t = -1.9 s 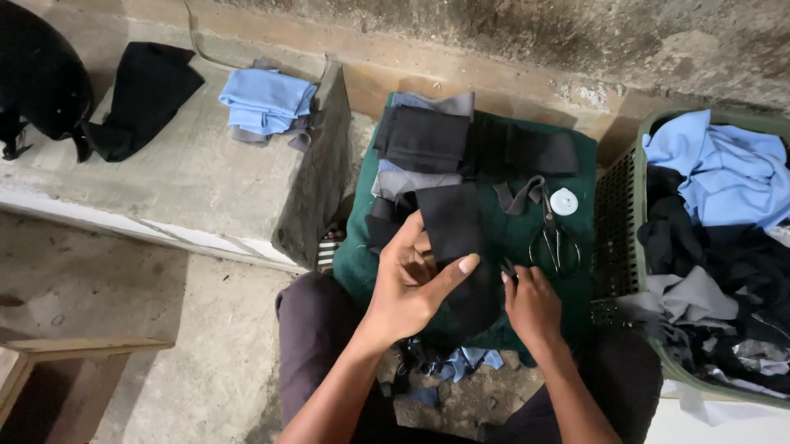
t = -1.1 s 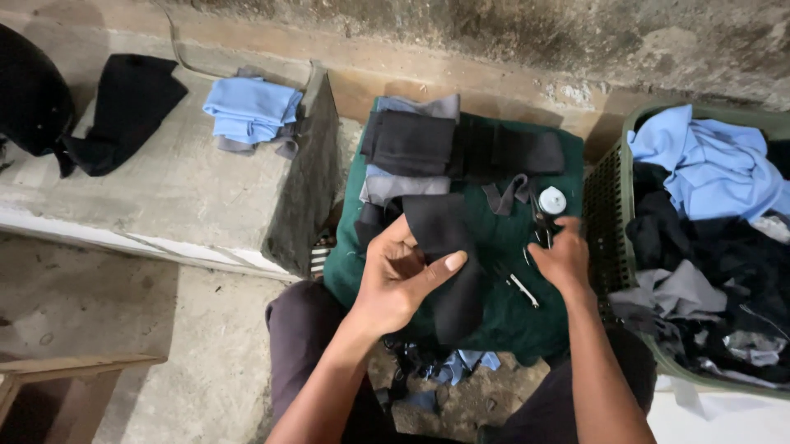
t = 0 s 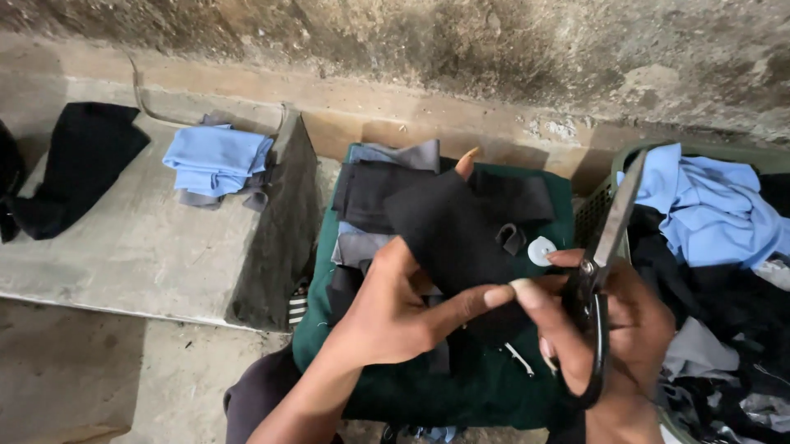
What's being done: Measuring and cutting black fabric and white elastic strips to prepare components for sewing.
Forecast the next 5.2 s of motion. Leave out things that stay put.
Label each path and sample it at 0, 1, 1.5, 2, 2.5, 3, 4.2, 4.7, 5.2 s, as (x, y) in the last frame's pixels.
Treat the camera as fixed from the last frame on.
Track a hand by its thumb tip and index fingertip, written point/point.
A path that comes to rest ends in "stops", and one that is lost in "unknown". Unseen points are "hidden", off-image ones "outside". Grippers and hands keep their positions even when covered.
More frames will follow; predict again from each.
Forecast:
black fabric strip: (459, 247) (417, 261) (452, 255) (447, 246) (417, 232) (393, 240) (439, 243) (446, 248) (429, 242)
large black-handled scissors: (592, 274) (574, 355) (578, 293) (511, 254) (496, 270) (479, 329) (521, 296) stops
round white tape measure: (542, 252) (542, 252) (542, 252) (542, 252) (542, 252) (542, 252) (561, 259) (531, 255) (459, 278)
left hand: (502, 289)/(467, 164) (472, 272)/(395, 143) (491, 286)/(486, 199) (473, 262)/(472, 250) (442, 259)/(431, 198) (428, 278)/(406, 197) (460, 264)/(469, 246) (448, 262)/(467, 242) (442, 269)/(432, 287)
right hand: (528, 283)/(553, 259) (568, 366)/(552, 307) (516, 298)/(544, 276) (474, 262)/(501, 241) (495, 292)/(490, 299) (484, 342)/(453, 307) (553, 260)/(582, 250) (516, 266)/(523, 250) (464, 280)/(457, 269)

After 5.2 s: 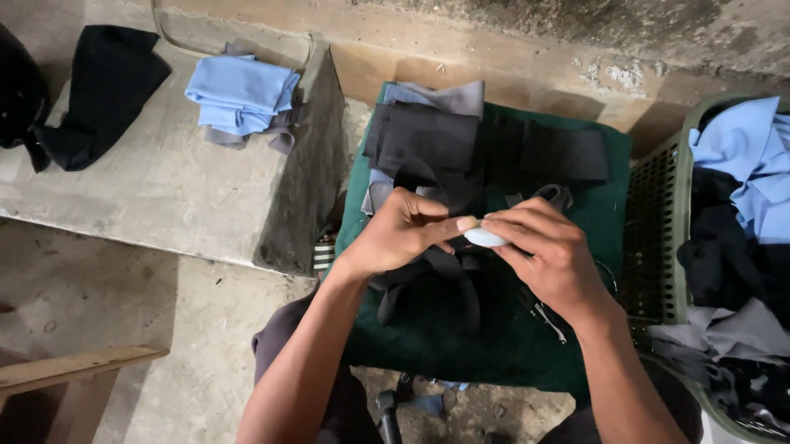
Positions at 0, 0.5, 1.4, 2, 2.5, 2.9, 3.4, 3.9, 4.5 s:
black fabric strip: (451, 195) (456, 187) (402, 156) (420, 160) (447, 176) (446, 179) (436, 178) (463, 201) (475, 201)
round white tape measure: (486, 237) (491, 224) (609, 216) (559, 231) (528, 209) (528, 209) (528, 209) (521, 215) (485, 223)
left hand: (465, 226)/(453, 245) (468, 215)/(470, 200) (408, 179)/(410, 182) (427, 183)/(431, 181) (459, 203)/(461, 195) (458, 198)/(464, 191) (472, 211)/(454, 247) (464, 216)/(471, 206) (465, 194)/(481, 204)
right hand: (488, 237)/(482, 226) (493, 230)/(489, 215) (601, 224)/(607, 208) (562, 221)/(552, 212) (470, 224)/(472, 210) (487, 220)/(479, 228) (474, 240)/(479, 249) (507, 240)/(501, 234) (492, 228)/(489, 227)

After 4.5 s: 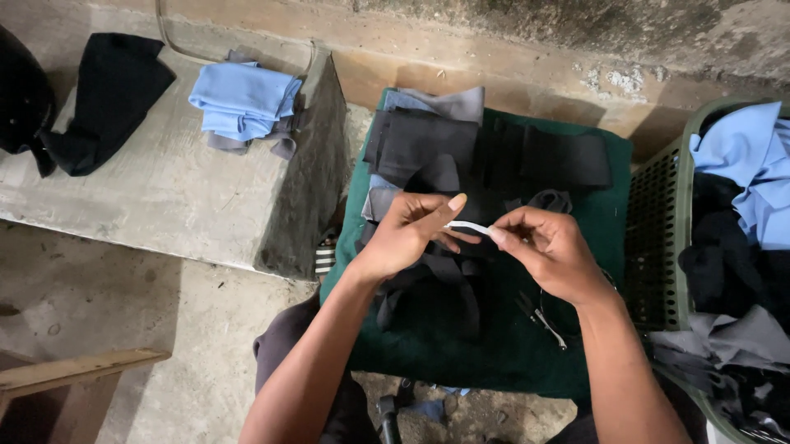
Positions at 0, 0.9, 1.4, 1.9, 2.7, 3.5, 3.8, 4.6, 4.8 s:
black fabric strip: (474, 207) (478, 206) (481, 206) (478, 198) (480, 194) (474, 194) (475, 196) (469, 199) (460, 193)
round white tape measure: (484, 229) (480, 229) (481, 227) (512, 234) (516, 244) (505, 241) (508, 241) (509, 252) (513, 251)
left hand: (464, 200)/(480, 210) (463, 231)/(485, 207) (467, 229)/(488, 202) (462, 218)/(483, 193) (466, 224)/(486, 209) (461, 225)/(483, 202) (463, 224)/(486, 203) (459, 222)/(478, 207) (462, 220)/(437, 238)
right hand: (491, 234)/(488, 233) (491, 233)/(488, 235) (492, 231)/(490, 234) (503, 217)/(507, 210) (509, 215)/(521, 211) (507, 232)/(517, 217) (508, 231)/(520, 218) (508, 246)/(513, 227) (533, 238)/(543, 224)

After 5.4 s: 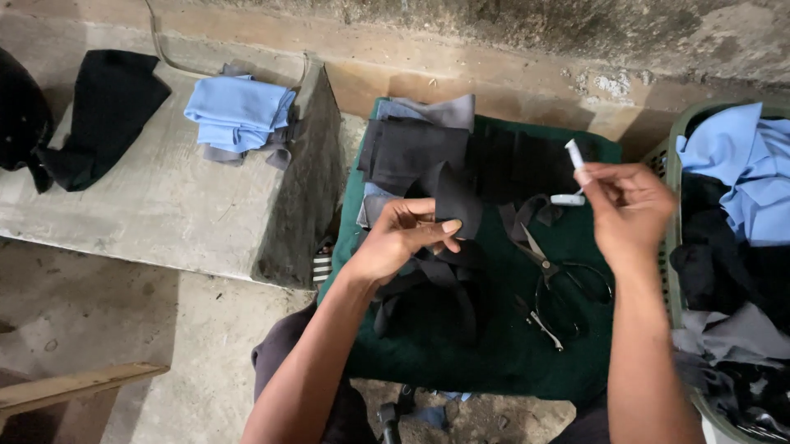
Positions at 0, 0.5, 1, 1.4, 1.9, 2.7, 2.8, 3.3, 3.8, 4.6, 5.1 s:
black fabric strip: (456, 201) (461, 213) (454, 217) (440, 205) (470, 207) (475, 198) (475, 199) (481, 205) (485, 207) stops
large black-handled scissors: (547, 266) (547, 266) (547, 289) (592, 332) (610, 435) (599, 401) hidden (579, 383) (564, 362) stops
round white tape measure: (568, 200) (568, 222) stops
left hand: (457, 226)/(466, 223) (461, 241)/(473, 213) (465, 249)/(472, 195) (463, 242)/(459, 222) (503, 252)/(496, 188) (516, 263)/(484, 192) (516, 262)/(487, 200) (521, 264)/(499, 196) (526, 269)/(510, 179) (523, 274)/(510, 191) (524, 277)/(511, 185)
right hand: (579, 175)/(590, 173) (558, 239)/(565, 234) (549, 307)/(570, 267) (592, 328)/(601, 285) (596, 317)/(541, 250) (535, 327)/(490, 275) (540, 330)/(488, 260) (524, 299)/(504, 257) (541, 287)/(512, 266) (526, 326)/(505, 295) (521, 327)/(506, 286)

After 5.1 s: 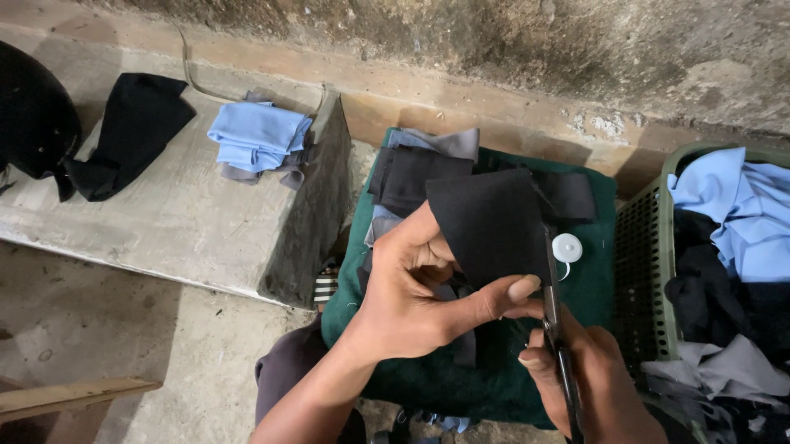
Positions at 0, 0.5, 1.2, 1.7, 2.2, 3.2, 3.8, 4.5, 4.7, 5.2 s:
black fabric strip: (491, 224) (491, 224) (528, 256) (503, 239) (490, 231) (501, 237) stops
large black-handled scissors: (553, 326) (564, 326) (671, 319) (622, 314) (548, 332) (557, 334) (558, 330) stops
left hand: (523, 284)/(512, 204) (525, 284)/(515, 204) (547, 307)/(555, 252) (526, 270)/(525, 202) (524, 269)/(504, 217) (534, 281)/(521, 203) (536, 280)/(523, 205) (533, 280)/(522, 195) (534, 283)/(523, 197) (535, 283)/(525, 201)
right hand: (519, 345)/(505, 306) (552, 306)/(514, 296) (560, 302)/(605, 277) (589, 353)/(558, 257) (528, 352)/(511, 321) (537, 321)/(527, 328) (543, 340)/(522, 340) (530, 333)/(524, 353) (527, 331)/(511, 333) (526, 338)/(505, 311)

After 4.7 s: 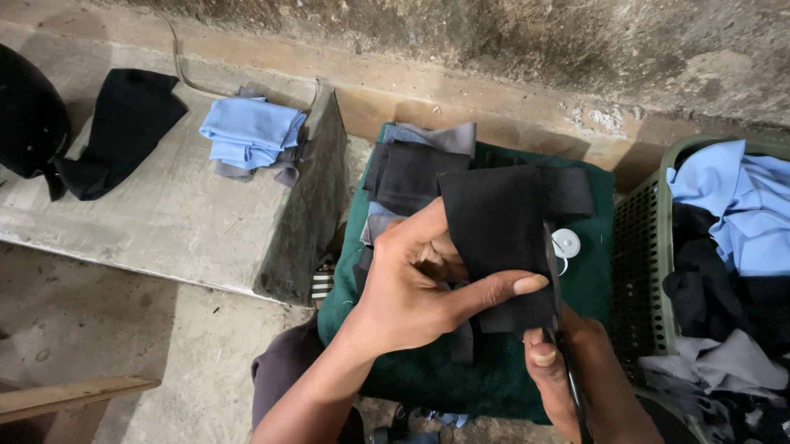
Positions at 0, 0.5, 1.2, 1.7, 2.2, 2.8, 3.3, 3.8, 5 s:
black fabric strip: (496, 237) (496, 237) (500, 237) (500, 240) (488, 233) (489, 230) (489, 228) (499, 230) (472, 247)
large black-handled scissors: (557, 323) (556, 323) (592, 315) (616, 332) (586, 326) (558, 329) (559, 329) (643, 299) (600, 318)
left hand: (532, 283)/(520, 195) (533, 284)/(522, 199) (534, 286)/(521, 203) (533, 278)/(529, 206) (519, 266)/(492, 248) (521, 266)/(501, 232) (523, 264)/(505, 208) (541, 255)/(485, 207) (522, 282)/(496, 260)
right hand: (525, 329)/(509, 331) (524, 336)/(504, 308) (562, 327)/(534, 363) (551, 325)/(545, 303) (612, 342)/(591, 317) (539, 357)/(538, 370) (551, 357)/(540, 374) (581, 278)/(577, 286) (604, 328)/(556, 277)

